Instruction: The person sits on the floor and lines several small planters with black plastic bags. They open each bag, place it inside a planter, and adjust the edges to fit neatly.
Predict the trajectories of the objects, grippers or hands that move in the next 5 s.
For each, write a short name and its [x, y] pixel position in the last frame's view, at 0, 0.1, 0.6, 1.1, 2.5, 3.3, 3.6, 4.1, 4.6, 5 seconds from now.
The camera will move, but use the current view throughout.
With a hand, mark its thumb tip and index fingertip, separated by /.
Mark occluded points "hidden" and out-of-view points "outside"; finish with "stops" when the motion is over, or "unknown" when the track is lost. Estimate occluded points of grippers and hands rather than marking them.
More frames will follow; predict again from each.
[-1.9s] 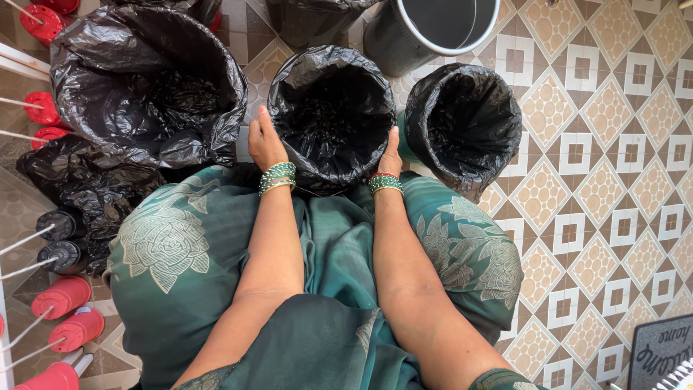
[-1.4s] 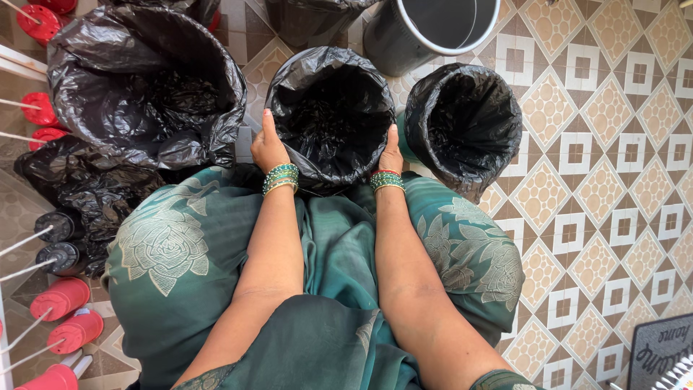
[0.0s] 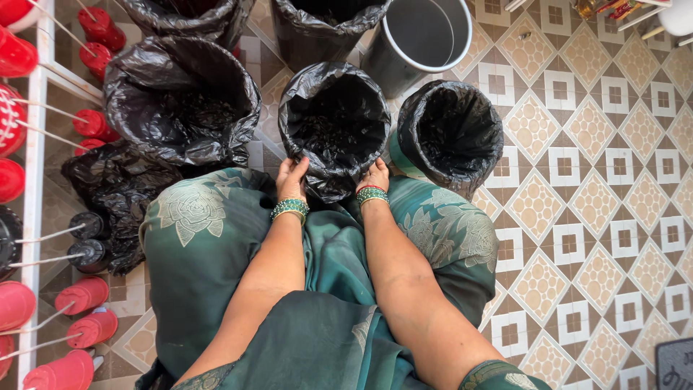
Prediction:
left hand: [304, 160]/[299, 152] [308, 165]/[298, 151] [300, 171]/[298, 164] [305, 167]/[303, 166] [329, 174]/[321, 162] [315, 168]/[318, 168] [314, 162]/[312, 167] [313, 160]/[313, 162] [322, 164]/[321, 169] [336, 177]/[333, 181]
right hand: [373, 156]/[378, 151] [373, 157]/[374, 150] [368, 161]/[368, 160] [368, 160]/[361, 166] [377, 159]/[366, 159] [365, 158]/[358, 159] [351, 161]/[342, 164] [339, 170]/[343, 173] [356, 157]/[353, 161] [360, 166]/[363, 165]

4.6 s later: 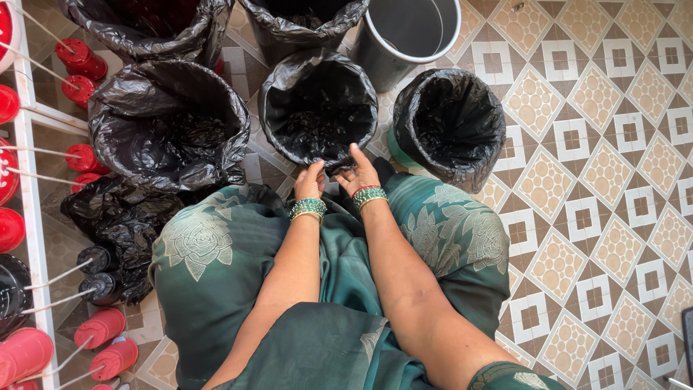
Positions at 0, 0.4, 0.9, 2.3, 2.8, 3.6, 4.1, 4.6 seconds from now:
small planter lined with black bag: [318, 109] [325, 118] [324, 119] [327, 119] stops
left hand: [320, 162]/[319, 166] [335, 173]/[334, 177] [339, 174]/[336, 179] [338, 172]/[333, 177] [339, 174]/[335, 178] [339, 174]/[336, 180] [338, 174]/[336, 178] [341, 178]/[340, 183]
right hand: [354, 150]/[352, 155] [359, 159]/[362, 157] [373, 160]/[372, 156] [362, 154]/[358, 166] [356, 156]/[356, 176] [359, 163]/[363, 162] stops

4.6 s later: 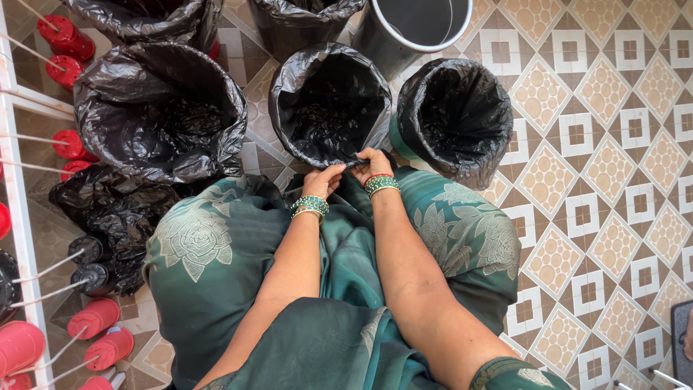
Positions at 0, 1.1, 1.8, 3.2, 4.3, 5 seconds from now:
small planter lined with black bag: [330, 106] [322, 108] [331, 138] [342, 170] stops
left hand: [340, 166]/[338, 170] [313, 119]/[315, 118] [312, 139]/[311, 134] [326, 191]/[326, 194] [320, 166]/[316, 155] [332, 191]/[326, 187]
right hand: [361, 155]/[367, 153] [333, 109]/[327, 108] [333, 130]/[327, 124] [322, 167]/[321, 158] [332, 171]/[329, 163] [335, 165]/[329, 156]

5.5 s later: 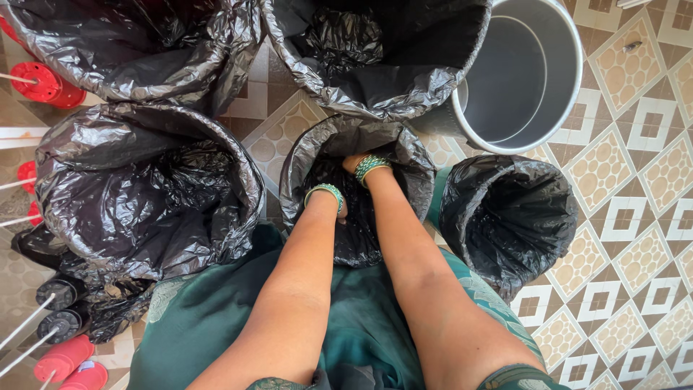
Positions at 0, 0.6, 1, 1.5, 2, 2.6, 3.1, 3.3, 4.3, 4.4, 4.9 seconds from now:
small planter lined with black bag: [356, 188] [353, 189] [354, 190] [354, 188] [356, 183] [354, 180] [355, 183] [356, 183] [370, 118] stops
wide planter lined with black bag: [149, 190] [149, 190] [149, 190] [149, 190] [149, 190] [149, 190] [149, 190] [149, 190] [149, 190] [149, 190] [131, 115]
left hand: [341, 221]/[334, 214] [333, 162]/[331, 161] [341, 170]/[330, 154] [334, 172]/[330, 160] [330, 175]/[324, 161] [325, 164]/[325, 161] [325, 165]/[326, 163] [326, 168]/[327, 167] [298, 194]/[296, 176] [281, 201]/[276, 176] [96, 247]/[89, 228]
right hand: [345, 156]/[348, 134] [345, 151]/[349, 131] [352, 182]/[344, 159] [356, 167]/[344, 145] [357, 193]/[350, 181] [338, 150]/[342, 144] [340, 160]/[340, 157] [331, 179]/[326, 164] [300, 200]/[292, 168] [282, 200]/[269, 168] [240, 154]/[255, 140]

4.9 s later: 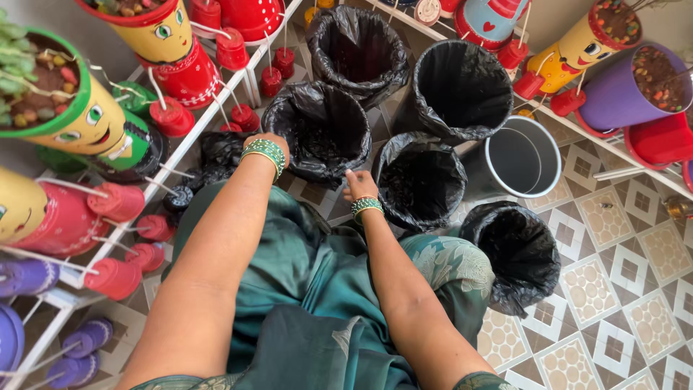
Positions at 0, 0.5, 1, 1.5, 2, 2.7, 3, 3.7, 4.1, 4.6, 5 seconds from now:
wide planter lined with black bag: [317, 131] [324, 125] [320, 125] [322, 129] [321, 129] [332, 135] [327, 153] [331, 163] [328, 165] [323, 154] [326, 153]
left hand: [285, 158]/[281, 154] [311, 134]/[301, 124] [328, 134]/[321, 128] [327, 137]/[317, 127] [321, 137]/[311, 127] [320, 137]/[309, 126] [304, 139]/[301, 129] [308, 117]/[307, 113] [302, 123]/[288, 133] [275, 149]/[273, 159] [283, 166]/[285, 168]
right hand: [347, 173]/[352, 176] [364, 180]/[361, 178] [343, 160]/[366, 155] [368, 177]/[371, 184] [350, 186]/[355, 186] [350, 175]/[354, 174] [355, 185]/[367, 181] [373, 173]/[370, 174] [375, 171]/[371, 175] [377, 174]/[362, 179] [358, 183]/[361, 179]

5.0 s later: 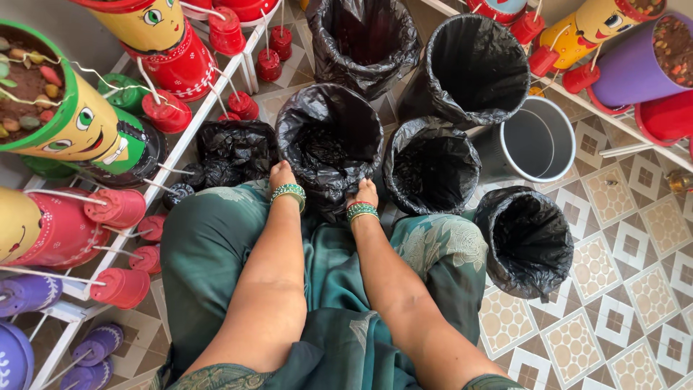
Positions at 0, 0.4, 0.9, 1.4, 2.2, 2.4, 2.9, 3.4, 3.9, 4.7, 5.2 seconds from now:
left hand: [284, 160]/[286, 161] [285, 172]/[287, 173] [292, 177]/[300, 183] [319, 192]/[319, 179] [317, 190]/[311, 199] [316, 191]/[317, 191] [313, 184]/[318, 179] [294, 164]/[297, 172] [296, 166]/[300, 175] stops
right hand: [364, 175]/[367, 170] [358, 176]/[362, 170] [333, 187]/[348, 177] [347, 185]/[351, 177] [347, 189]/[351, 187] [342, 188]/[348, 182] [360, 183]/[354, 179] [354, 180]/[352, 178] [371, 173]/[359, 173] [366, 170]/[363, 171] [369, 169]/[362, 168]

